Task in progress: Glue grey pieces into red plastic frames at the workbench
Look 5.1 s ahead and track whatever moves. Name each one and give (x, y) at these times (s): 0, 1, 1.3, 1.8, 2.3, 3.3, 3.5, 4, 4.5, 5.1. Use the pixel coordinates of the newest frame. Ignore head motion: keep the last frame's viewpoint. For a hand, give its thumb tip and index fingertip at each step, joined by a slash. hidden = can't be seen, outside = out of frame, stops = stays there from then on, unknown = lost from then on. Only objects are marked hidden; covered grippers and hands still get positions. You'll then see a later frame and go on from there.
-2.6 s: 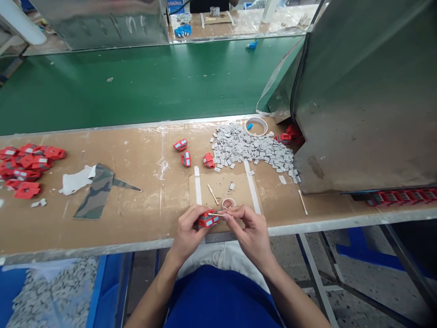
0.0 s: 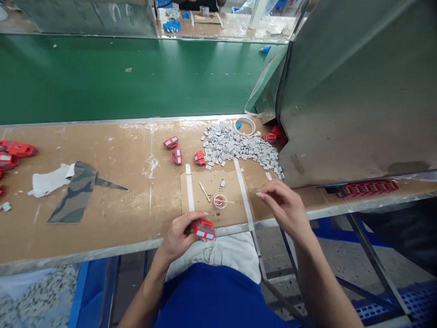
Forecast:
red plastic frame: (204, 230) (205, 230) (205, 228) (210, 231) (213, 237) (225, 228) (225, 226) (225, 226) (219, 228) (226, 239)
small grey plastic piece: (259, 194) (210, 226) (210, 225) (212, 231) hidden hidden hidden hidden hidden hidden
left hand: (204, 229)/(208, 215) (206, 231)/(210, 221) (205, 229)/(210, 221) (209, 233)/(212, 225) (208, 238)/(217, 232) (210, 234)/(213, 231) (212, 232)/(213, 231) (210, 231)/(212, 231) (210, 234)/(219, 215) (220, 246)/(235, 224)
right hand: (255, 194)/(255, 199) (212, 224)/(213, 234) (213, 226)/(214, 238) (213, 229)/(212, 235) (209, 239)/(219, 244) (215, 236)/(214, 220) (215, 235)/(214, 221) (213, 235)/(212, 222) (219, 231)/(217, 222) (228, 235)/(230, 248)

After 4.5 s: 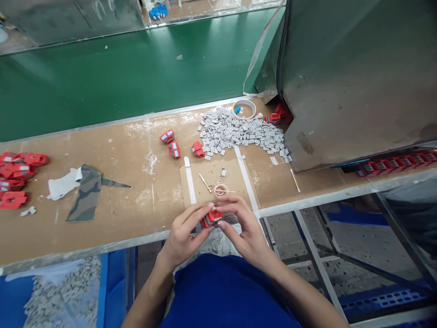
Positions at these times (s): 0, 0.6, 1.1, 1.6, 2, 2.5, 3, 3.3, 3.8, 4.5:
red plastic frame: (211, 218) (218, 227) (353, 186) (374, 165) (361, 168) stops
red plastic frame: (174, 149) (174, 149) (176, 149) (160, 196) (188, 201) (193, 207) (194, 203) (203, 207) stops
thin glue applicator stick: (227, 190) (227, 190) (227, 190) (227, 190) (227, 190) (224, 192) (226, 187) (230, 187) (212, 201) (213, 202)
left hand: (210, 225)/(216, 205) (220, 236)/(233, 214) (182, 148)/(177, 141) (176, 195)/(164, 187) (192, 204)/(192, 184) (188, 202)/(197, 196) (203, 208)/(198, 195) (209, 210)/(207, 202) stops
right hand: (218, 221)/(215, 212) (227, 225)/(230, 237) (359, 189)/(355, 194) (375, 167)/(368, 169) (314, 195)/(309, 192) (227, 193)/(219, 193) (233, 185)/(232, 189) (240, 183)/(240, 190) (219, 201)/(219, 206) (217, 200)/(217, 207)

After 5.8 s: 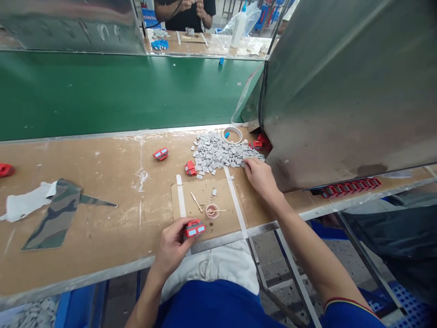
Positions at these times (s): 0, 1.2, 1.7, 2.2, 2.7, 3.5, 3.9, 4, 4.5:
red plastic frame: (194, 229) (195, 243) (196, 242) (197, 243) (197, 240) (201, 254) (204, 250) (203, 247) (211, 236)
small grey plastic piece: (243, 164) (202, 237) (201, 235) (202, 235) (202, 233) (205, 249) hidden hidden hidden
left hand: (197, 231)/(197, 224) (198, 246)/(199, 230) (198, 245)/(199, 229) (198, 245)/(199, 232) (198, 240)/(199, 230) (203, 254)/(209, 247) (203, 254)/(207, 242) (202, 253)/(203, 240) (203, 242)/(204, 241)
right hand: (245, 167)/(239, 165) (204, 236)/(205, 241) (205, 232)/(202, 238) (204, 235)/(204, 243) (207, 237)/(202, 246) (203, 249)/(214, 255) (209, 249)/(208, 244) (210, 253)/(205, 239) (207, 246)/(205, 227)

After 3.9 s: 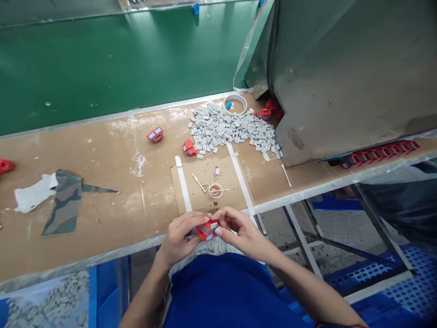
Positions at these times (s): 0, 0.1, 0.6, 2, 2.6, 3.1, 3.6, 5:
red plastic frame: (208, 230) (206, 227) (214, 216) (215, 225) (345, 182) (350, 160) hidden hidden
red plastic frame: (190, 148) (190, 148) (190, 148) (190, 148) (190, 147) (178, 168) (163, 197) (195, 209)
left hand: (207, 233)/(210, 222) (206, 233)/(206, 221) (206, 222)/(207, 221) (212, 232)/(223, 214) (197, 149)/(194, 136) unknown
right hand: (212, 230)/(211, 224) (213, 233)/(208, 219) (210, 226)/(207, 208) (224, 225)/(224, 236) (348, 191)/(340, 194) (344, 163)/(337, 163) unknown

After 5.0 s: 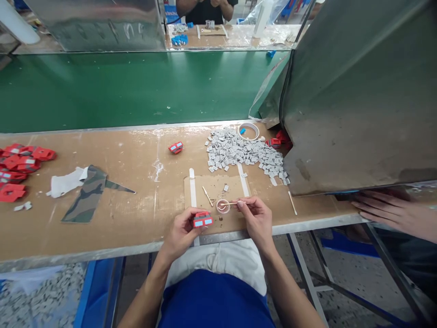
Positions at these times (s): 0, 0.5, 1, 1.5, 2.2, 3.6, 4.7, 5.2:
red plastic frame: (202, 220) (206, 223) (206, 224) (204, 222) (204, 223) (205, 233) (207, 232) (208, 236)
thin glue applicator stick: (230, 203) (215, 219) (217, 219) (226, 208) stops
small grey plastic piece: hidden hidden hidden hidden (259, 161) (212, 226) (212, 226) (213, 232)
left hand: (207, 225)/(206, 217) (208, 227)/(209, 219) (209, 227)/(210, 220) (208, 226)/(209, 219) (207, 226)/(208, 220) (206, 234)/(210, 220) (205, 232)/(210, 225) (208, 235)/(212, 230)
right hand: (239, 201)/(239, 204) (221, 219)/(222, 222) (222, 219)/(222, 224) (229, 208)/(227, 208) (263, 166)/(255, 165) (213, 225)/(213, 230) (216, 226)/(214, 233) (217, 231)/(216, 236)

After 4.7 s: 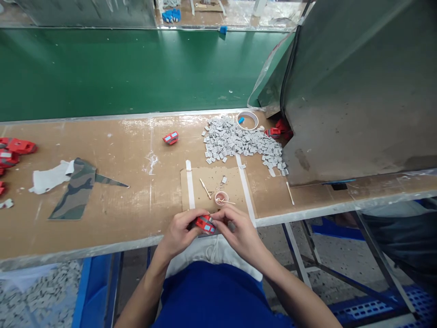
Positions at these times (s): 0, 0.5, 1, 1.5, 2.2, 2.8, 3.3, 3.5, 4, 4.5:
red plastic frame: (206, 225) (206, 229) (206, 228) (206, 228) (208, 237) (210, 233) (216, 224) stops
small grey plastic piece: (210, 219) (212, 225) (212, 223) (213, 224) (213, 233) hidden hidden hidden hidden hidden
left hand: (203, 225)/(209, 218) (207, 228)/(211, 223) (208, 230)/(210, 221) (209, 230)/(213, 223) (209, 235)/(216, 232) (207, 241)/(209, 231) (209, 228)/(211, 228) (208, 230)/(210, 230) (208, 237)/(211, 230) (208, 237)/(216, 218)
right hand: (214, 219)/(213, 226) (216, 224)/(215, 229) (215, 222)/(219, 236) (217, 227)/(217, 236) (211, 235)/(221, 240) (214, 241)/(206, 223) (212, 234)/(208, 216) (212, 235)/(208, 218) (214, 239)/(213, 220) (222, 236)/(218, 232)

